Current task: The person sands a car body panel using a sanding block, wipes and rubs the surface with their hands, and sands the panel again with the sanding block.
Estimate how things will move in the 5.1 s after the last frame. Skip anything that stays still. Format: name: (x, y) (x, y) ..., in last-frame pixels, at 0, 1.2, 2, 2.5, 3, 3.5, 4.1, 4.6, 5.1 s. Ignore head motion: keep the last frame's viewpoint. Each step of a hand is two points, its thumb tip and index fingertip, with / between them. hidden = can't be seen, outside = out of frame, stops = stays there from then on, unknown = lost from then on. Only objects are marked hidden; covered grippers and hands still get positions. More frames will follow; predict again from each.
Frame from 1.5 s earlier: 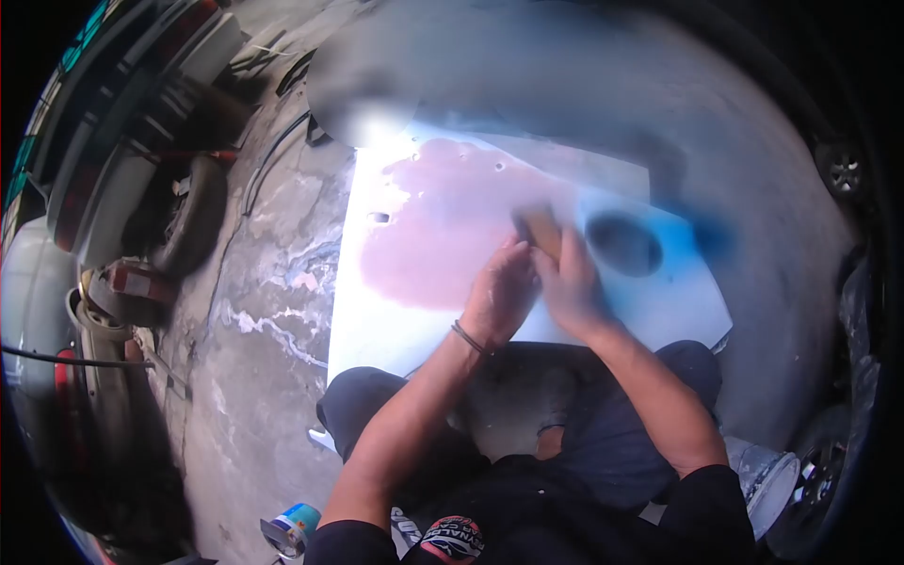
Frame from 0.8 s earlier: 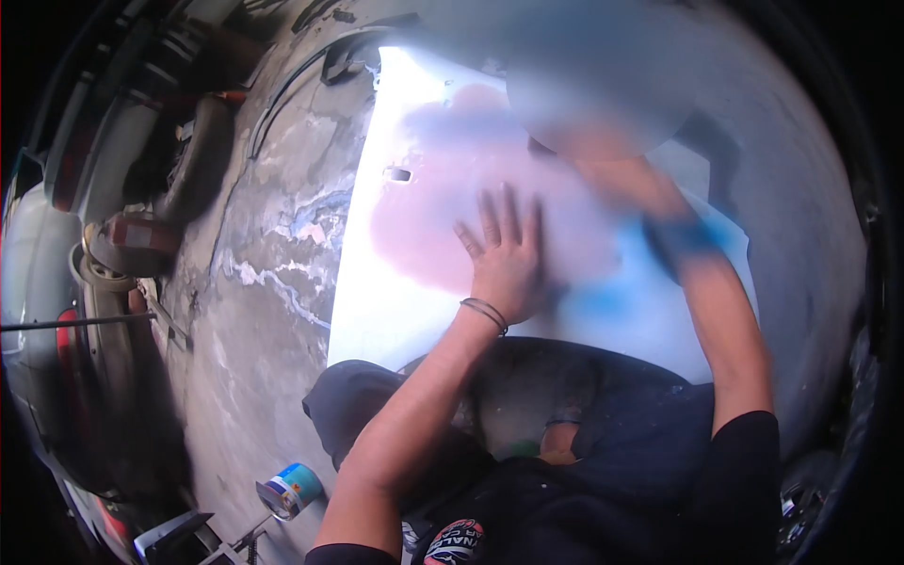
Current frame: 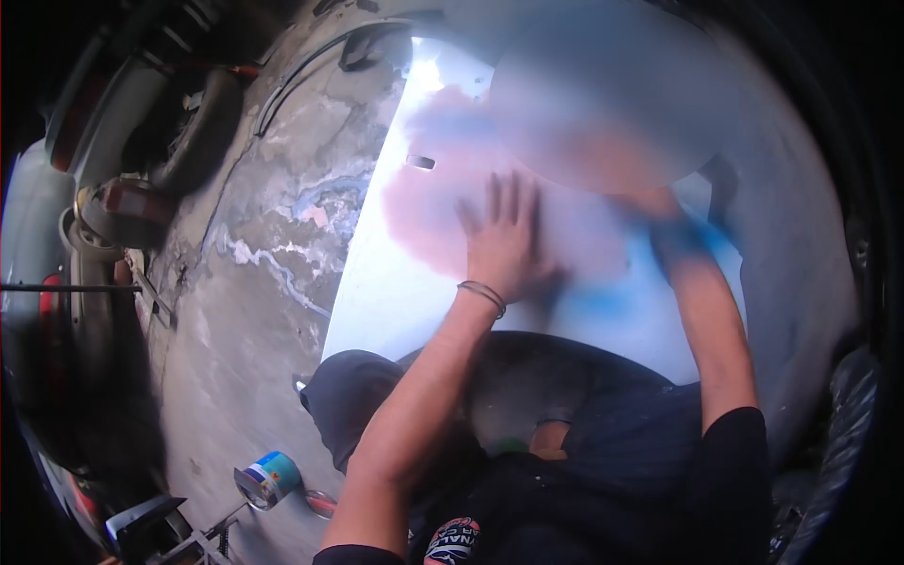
small dark sanding block: hidden hidden hidden (461, 146) (434, 133) (483, 158) (536, 122) (562, 141) (567, 145)
left hand: (554, 264)/(522, 181) (542, 245)/(476, 161) (533, 244)/(465, 164) (500, 237)/(420, 170) (491, 235)/(409, 177) (493, 237)/(410, 175) (500, 238)/(413, 175) (498, 244)/(420, 180) (496, 243)/(419, 179)
right hand: (584, 161)/(583, 137) (591, 170)/(575, 151) (525, 136)/(517, 113) (480, 147)/(478, 127) (441, 138)/(440, 120) (485, 153)/(478, 133) (557, 141)/(554, 124) (582, 154)/(576, 139) (582, 159)/(578, 143)

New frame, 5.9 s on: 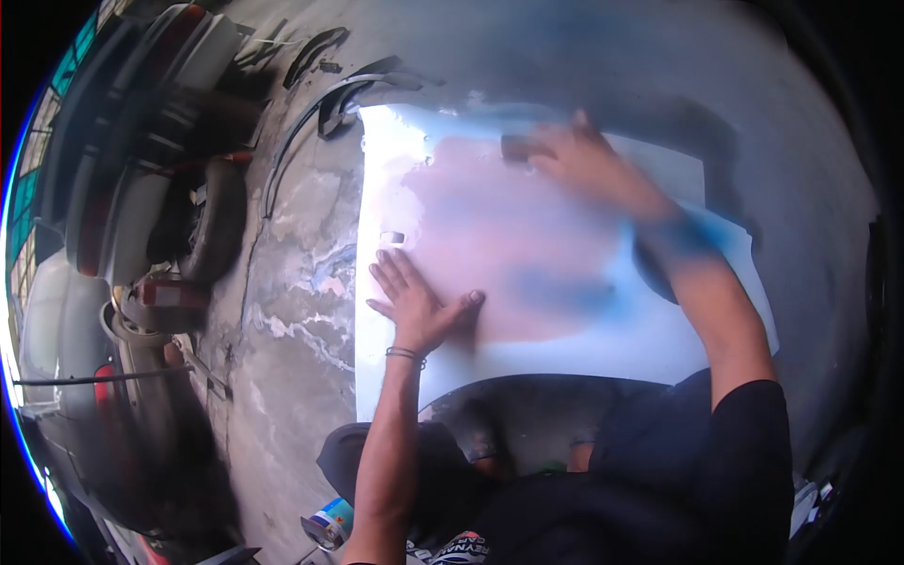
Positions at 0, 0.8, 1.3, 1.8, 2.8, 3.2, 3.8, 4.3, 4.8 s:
small dark sanding block: (520, 148) (443, 128) (422, 129) (398, 149) (385, 149) (386, 162) (370, 165) (396, 223) (426, 253)
right hand: (540, 165)/(532, 144) (454, 142)/(457, 114) (433, 140)/(432, 118) (410, 155)/(412, 139) (396, 159)/(398, 143) (393, 166)/(397, 154) (383, 168)/(380, 151) (409, 212)/(396, 206) (420, 237)/(406, 220)

